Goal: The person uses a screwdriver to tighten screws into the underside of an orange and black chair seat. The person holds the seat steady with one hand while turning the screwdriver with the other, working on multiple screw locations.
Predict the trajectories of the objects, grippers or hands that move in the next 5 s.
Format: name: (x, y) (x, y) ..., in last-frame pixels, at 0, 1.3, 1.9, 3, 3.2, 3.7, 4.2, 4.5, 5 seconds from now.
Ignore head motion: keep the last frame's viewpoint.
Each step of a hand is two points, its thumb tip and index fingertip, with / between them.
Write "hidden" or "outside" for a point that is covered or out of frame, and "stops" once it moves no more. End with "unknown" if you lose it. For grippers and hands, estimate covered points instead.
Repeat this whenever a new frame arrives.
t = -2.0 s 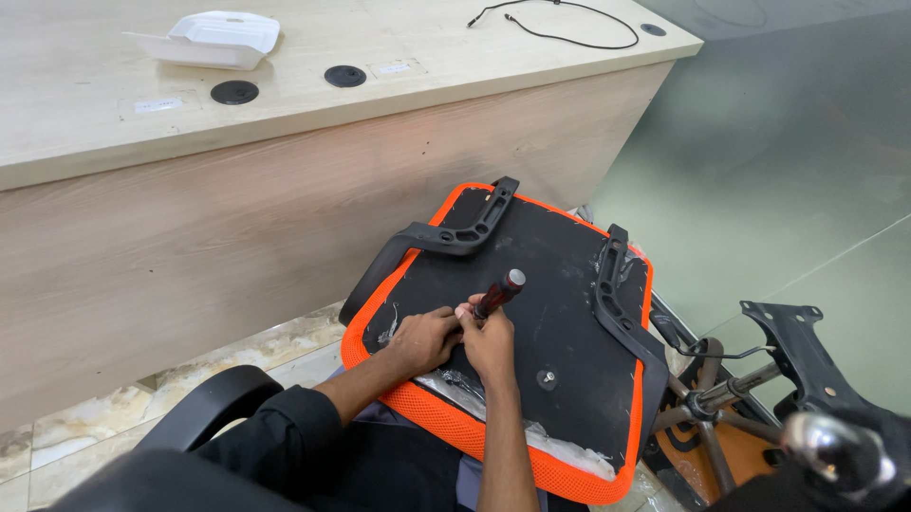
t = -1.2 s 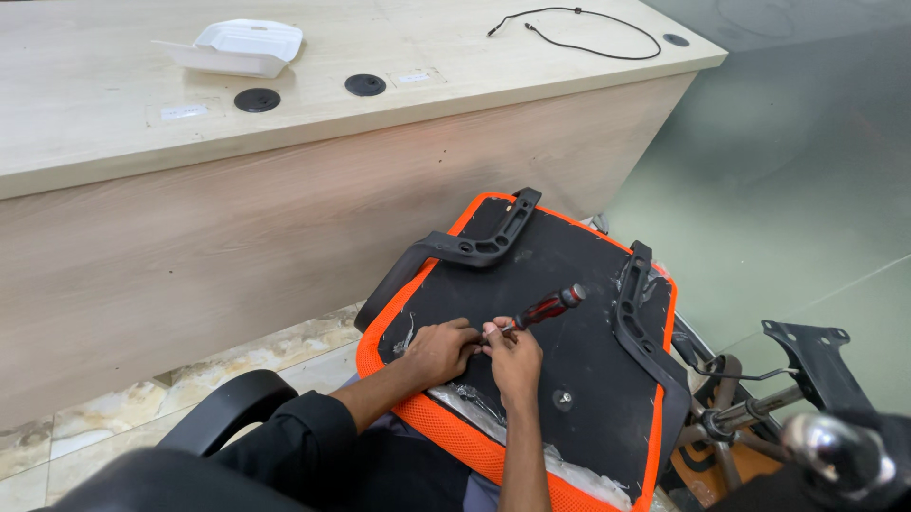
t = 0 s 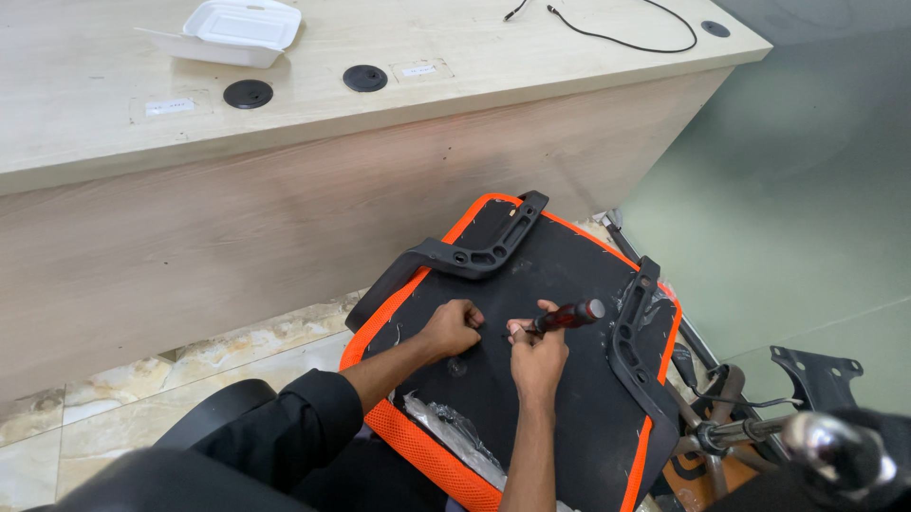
red-handled screwdriver: (558, 319) (585, 330) (589, 342) (549, 399) (554, 397) (579, 375) (603, 327) (582, 305) (654, 324)
left hand: (474, 335)/(476, 322) (501, 291)/(506, 284) (498, 338)/(504, 332) (482, 390)/(486, 381) (488, 384)/(494, 378) (503, 307)/(503, 291) (511, 248)/(518, 244) (513, 276)/(518, 269) (549, 303)/(560, 298)
right hand: (518, 328)/(538, 303) (554, 324)/(566, 318) (560, 334)/(571, 330) (539, 375)/(558, 364) (544, 374)/(556, 364) (566, 352)/(567, 342) (583, 310)/(593, 310) (563, 289)/(573, 289) (631, 304)/(631, 318)

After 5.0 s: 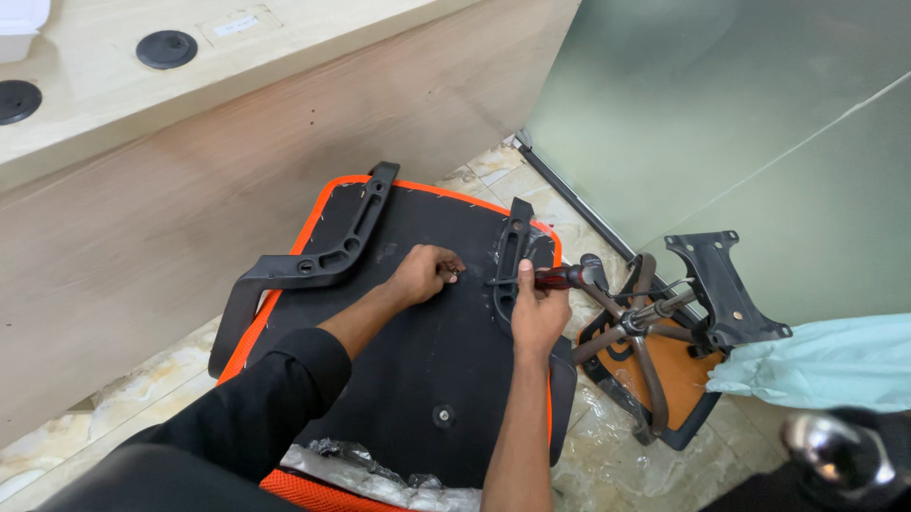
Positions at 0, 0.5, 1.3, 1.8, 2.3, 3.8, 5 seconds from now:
red-handled screwdriver: (552, 277) (567, 281) (533, 272) (524, 258) (515, 248) (513, 245) (506, 236)
left hand: (450, 276)/(461, 268) (465, 279)/(469, 267) (474, 272)/(478, 263) (476, 275)/(480, 268) (476, 282)/(478, 270) (479, 279)/(477, 270) (476, 273)/(481, 266)
right hand: (524, 263)/(531, 275) (542, 270)/(549, 274) (508, 266)/(521, 270) (504, 260)/(526, 242) (497, 248)/(520, 229) (499, 251)/(512, 228) (488, 250)/(508, 231)

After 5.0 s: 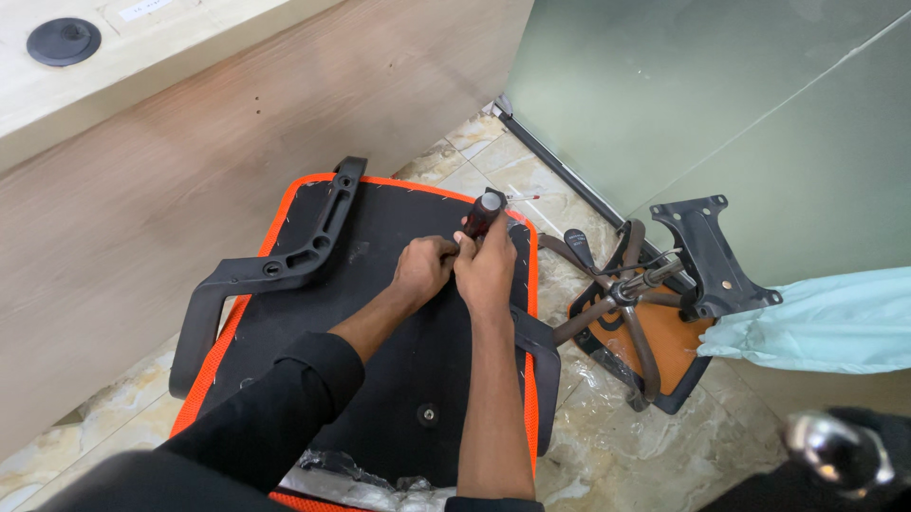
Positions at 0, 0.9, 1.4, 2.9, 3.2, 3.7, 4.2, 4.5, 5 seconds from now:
right hand: (462, 235)/(482, 213) (451, 228)/(484, 210) (453, 227)/(482, 216) (450, 235)/(470, 218) (451, 232)/(473, 216) (452, 231)/(477, 210) (447, 236)/(470, 212) (449, 234)/(478, 242) (449, 238)/(477, 240)

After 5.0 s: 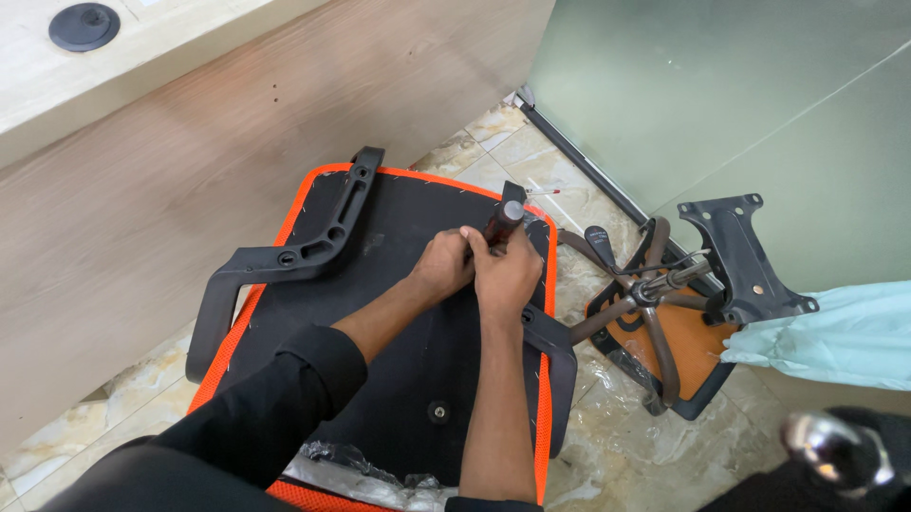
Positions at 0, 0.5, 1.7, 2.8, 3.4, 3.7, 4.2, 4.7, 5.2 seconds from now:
left hand: (478, 252)/(471, 248) (476, 254)/(480, 246) (476, 251)/(472, 249) (471, 249)/(475, 247) (475, 252)/(478, 248) (478, 254)/(472, 253) (478, 258)/(472, 262) (489, 274)/(491, 267) (489, 249)/(489, 260)
right hand: (466, 231)/(495, 234) (471, 239)/(489, 223) (467, 234)/(495, 239) (466, 237)/(485, 223) (475, 232)/(495, 225) (472, 230)/(491, 227) (475, 236)/(495, 232) (483, 238)/(513, 240) (476, 232)/(499, 235)

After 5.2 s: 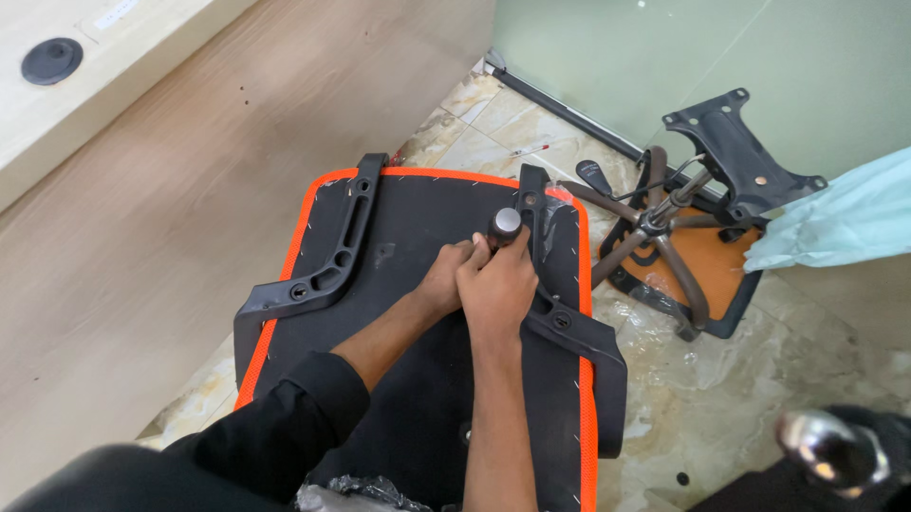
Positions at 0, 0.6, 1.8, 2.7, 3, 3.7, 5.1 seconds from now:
red-handled screwdriver: (501, 232) (504, 230) (502, 253) (505, 242) (536, 229) (546, 232) (529, 235)
left hand: (494, 249)/(495, 258) (496, 272)/(496, 265) (499, 272)/(497, 270) (501, 273)/(498, 276) (500, 274)/(503, 272) (499, 289)/(502, 280) (494, 276)/(499, 273)
right hand: (478, 238)/(503, 237) (476, 241)/(501, 235) (481, 250)/(498, 250) (492, 255)/(502, 240) (508, 238)/(524, 226) (510, 240)/(551, 238) (501, 250)/(523, 216)

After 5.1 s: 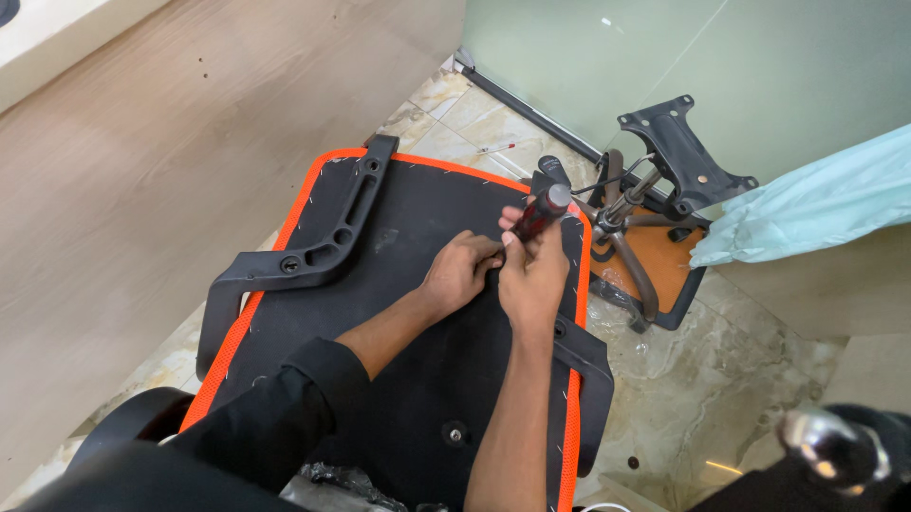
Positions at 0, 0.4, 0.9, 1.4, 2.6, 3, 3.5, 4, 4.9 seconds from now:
red-handled screwdriver: (535, 218) (520, 226) (545, 238) (532, 222) (513, 290) (519, 276) (526, 275) (520, 280) (544, 286)
right hand: (506, 233)/(530, 198) (488, 239)/(510, 216) (500, 242)/(533, 225) (499, 242)/(531, 222) (479, 282)/(498, 249) (487, 275)/(507, 242) (493, 271)/(517, 246) (487, 281)/(513, 249) (501, 265)/(538, 261)

